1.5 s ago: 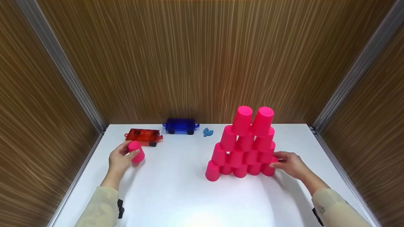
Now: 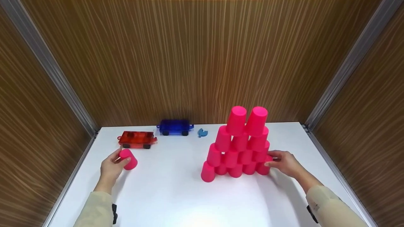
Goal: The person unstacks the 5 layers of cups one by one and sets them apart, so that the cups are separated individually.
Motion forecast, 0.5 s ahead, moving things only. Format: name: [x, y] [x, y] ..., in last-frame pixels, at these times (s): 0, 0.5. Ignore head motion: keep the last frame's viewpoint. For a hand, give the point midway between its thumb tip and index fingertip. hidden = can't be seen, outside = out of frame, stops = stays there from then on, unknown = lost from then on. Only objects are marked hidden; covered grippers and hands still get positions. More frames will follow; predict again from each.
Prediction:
left hand: [129, 151] [125, 135]

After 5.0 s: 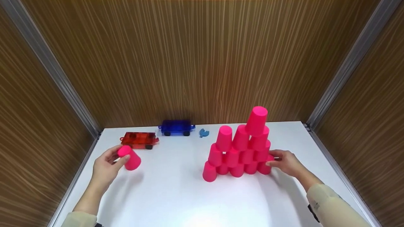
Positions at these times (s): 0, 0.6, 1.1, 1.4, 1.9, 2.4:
pink plastic cup: [129, 158] [123, 170] [124, 173] stops
left hand: [129, 148] [123, 162] [124, 165] [124, 165] [124, 163] [128, 141]

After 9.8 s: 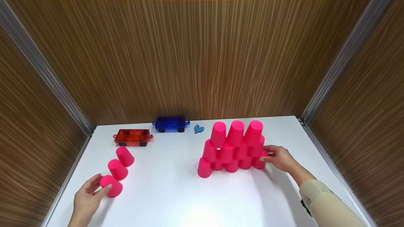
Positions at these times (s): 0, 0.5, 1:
left hand: [110, 177] [123, 150] [195, 126]

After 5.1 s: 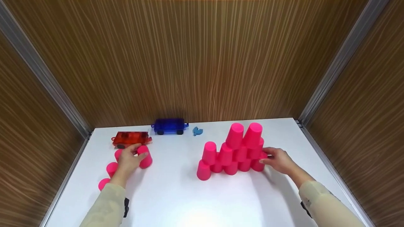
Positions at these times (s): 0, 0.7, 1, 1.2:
left hand: [147, 146] [145, 148] [145, 144] [148, 138]

